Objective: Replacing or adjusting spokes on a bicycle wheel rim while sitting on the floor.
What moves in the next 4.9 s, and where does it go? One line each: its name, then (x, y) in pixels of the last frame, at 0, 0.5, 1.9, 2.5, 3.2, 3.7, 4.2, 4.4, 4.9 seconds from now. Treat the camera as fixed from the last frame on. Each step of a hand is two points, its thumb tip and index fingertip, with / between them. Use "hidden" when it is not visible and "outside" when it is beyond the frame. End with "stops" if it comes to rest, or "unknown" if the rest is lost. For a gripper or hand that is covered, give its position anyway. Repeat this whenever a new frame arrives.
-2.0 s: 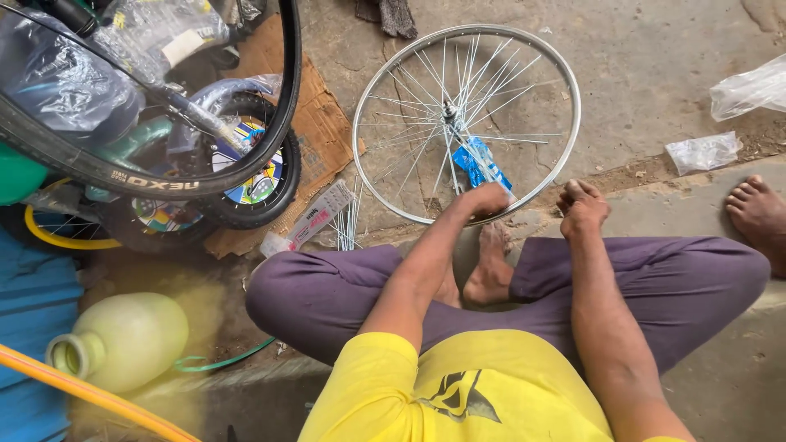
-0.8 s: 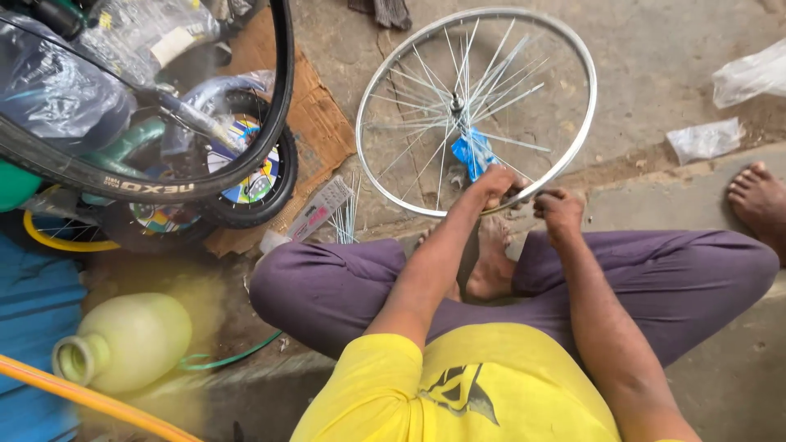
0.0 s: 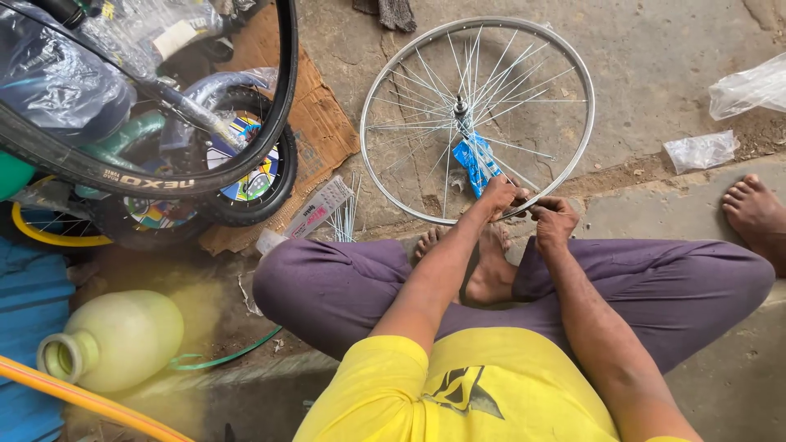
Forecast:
silver spoked bicycle wheel: (476, 120) (475, 123) (472, 124) (471, 124) (472, 128) (471, 131) (469, 130) (463, 136) (474, 141)
left hand: (528, 189)/(519, 183) (526, 193)/(519, 188) (522, 199)/(510, 194) (530, 202)/(523, 206) (527, 207)/(520, 210) (524, 205)/(517, 208) (516, 209)/(514, 209) (508, 212)/(501, 214) (493, 200)/(482, 196)
right hand: (533, 204)/(539, 199) (523, 212)/(529, 208) (522, 212)/(528, 211) (524, 213)/(526, 210) (528, 217)/(529, 213) (526, 216)/(527, 212) (562, 194)/(562, 188) (562, 196)/(566, 189) (568, 193)/(566, 199)

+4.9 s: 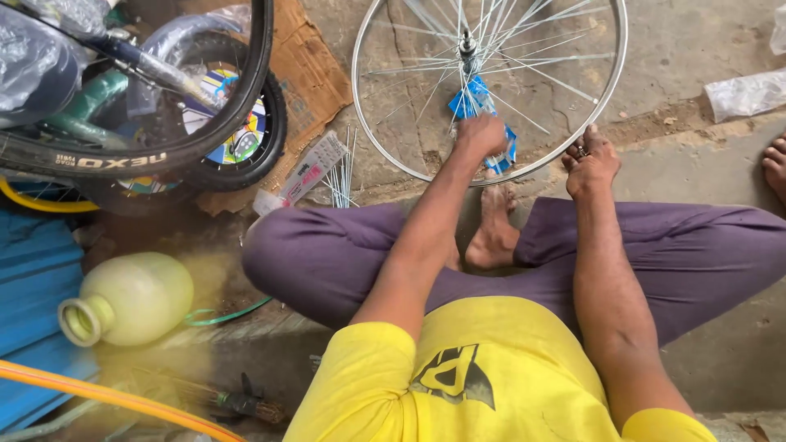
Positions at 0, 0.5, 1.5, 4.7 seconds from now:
silver spoked bicycle wheel: (489, 66) (485, 64) (486, 51) (482, 2)
left hand: (508, 137)/(496, 132) (502, 44)/(504, 45) (513, 56)/(509, 44) (508, 61)/(514, 68)
right hand: (594, 127)/(592, 133) (574, 151)/(582, 149) (560, 154)/(566, 155) (733, 43)/(720, 70)

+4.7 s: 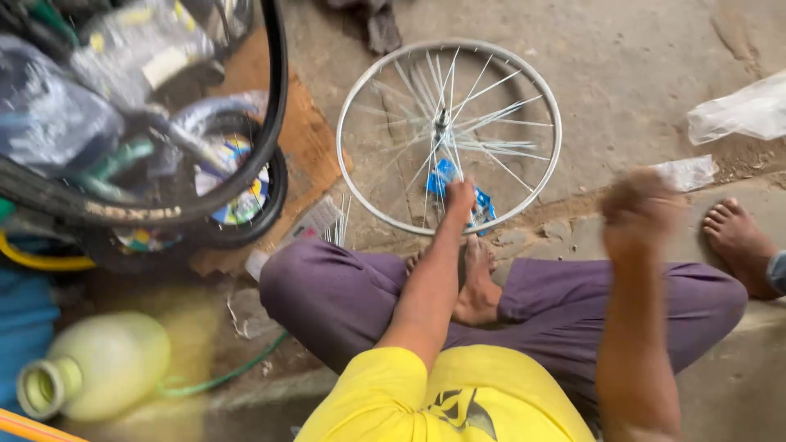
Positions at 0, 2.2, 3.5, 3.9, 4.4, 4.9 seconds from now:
silver spoked bicycle wheel: (448, 138) (433, 149) (431, 146) (429, 168) stops
left hand: (470, 180)/(475, 185) (484, 212)/(475, 214) (488, 203)/(488, 203) (489, 206)/(487, 208) stops
right hand: (624, 186)/(619, 203) (653, 173)/(627, 185) (506, 223)/(507, 221) (501, 229)/(503, 224) (491, 226)/(496, 224) (490, 220)/(502, 221)

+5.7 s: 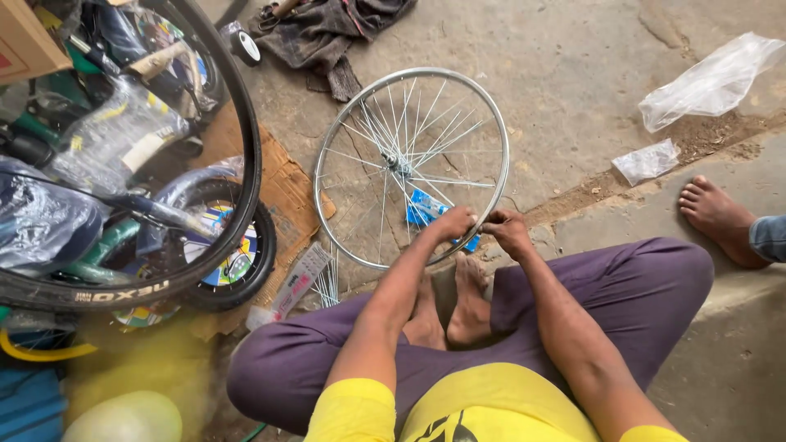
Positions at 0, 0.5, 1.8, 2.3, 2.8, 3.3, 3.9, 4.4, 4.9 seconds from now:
silver spoked bicycle wheel: (411, 168) (408, 167) (408, 166) (403, 182) (414, 196) (416, 195) (417, 187) (415, 176) (413, 176)
left hand: (478, 223)/(477, 227) (479, 213)/(471, 219) (469, 222)/(471, 224) (454, 248)/(454, 246) (447, 234)/(445, 240) (460, 235)/(458, 239) (471, 219)/(469, 218) (472, 218)/(470, 218) (469, 220)/(462, 218)
right hand: (480, 226)/(481, 223) (478, 226)/(478, 222) (479, 224)/(480, 222) (502, 217)/(501, 210) (483, 222)/(486, 224) (496, 226)/(495, 223) (478, 233)/(480, 229) (472, 233)/(478, 230) (471, 232)/(478, 229)

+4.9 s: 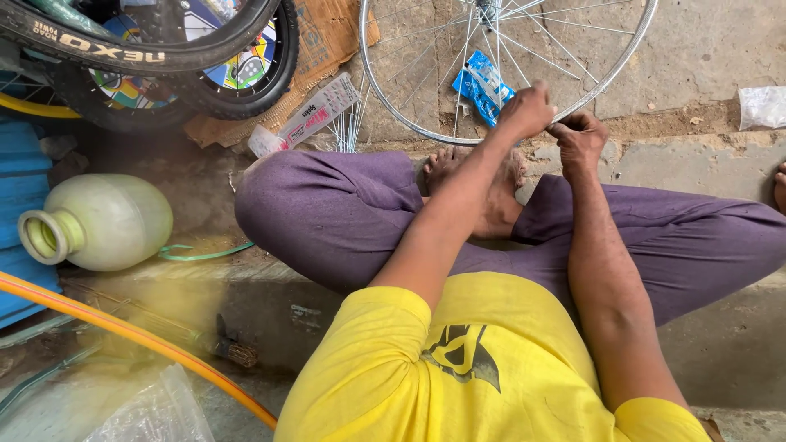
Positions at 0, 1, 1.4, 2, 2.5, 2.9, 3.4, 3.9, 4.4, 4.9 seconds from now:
silver spoked bicycle wheel: (507, 21) (503, 14) (504, 8) (506, 12) (509, 20) (508, 22) outside (494, 23) (505, 20) outside
left hand: (548, 106)/(541, 100) (562, 111)/(548, 117) (560, 118)/(550, 122) (565, 114)/(554, 119) (560, 118)/(558, 113) (562, 102)/(562, 94) (577, 99)/(570, 95) (586, 133)/(579, 122) (561, 150)/(542, 146) (558, 126)/(535, 108)
right hand: (549, 123)/(559, 121) (553, 129)/(557, 127) (554, 130)/(559, 127) (559, 130)/(564, 127) (561, 132)/(566, 129) (601, 156)/(603, 156) (533, 113)/(548, 91) (489, 101)/(486, 58) (469, 80)/(481, 28) (489, 31)/(484, 13)

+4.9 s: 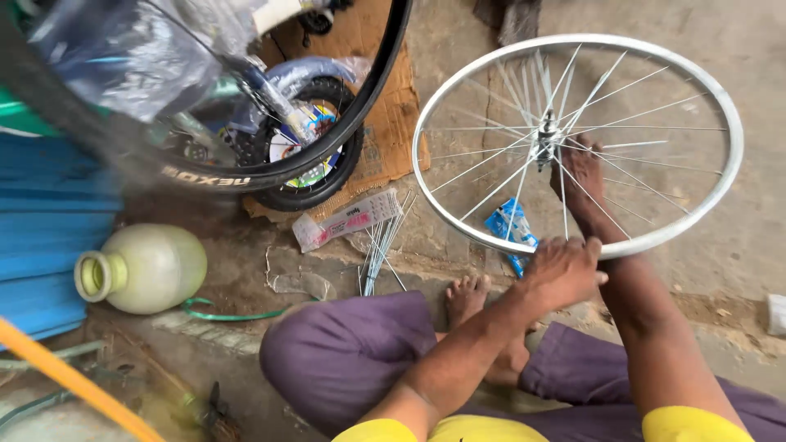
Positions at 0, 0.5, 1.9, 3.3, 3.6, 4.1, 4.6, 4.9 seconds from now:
silver spoked bicycle wheel: (577, 146) (670, 139) (620, 230) (576, 188) (567, 204) (572, 201) (570, 208) (566, 211)
left hand: (608, 280)/(589, 254) (634, 382)/(634, 362) (526, 269)/(522, 262) (542, 281)/(547, 273) (517, 265)/(521, 256) (528, 280)/(533, 271) (498, 263)/(516, 253) (488, 263)/(493, 261)
right hand: (560, 160)/(559, 145) (640, 166)/(639, 164) (646, 188)/(631, 191) (561, 252)/(563, 245) (567, 250)/(567, 256) (559, 255)/(558, 254) (563, 262)/(560, 261) (564, 261)/(561, 261)

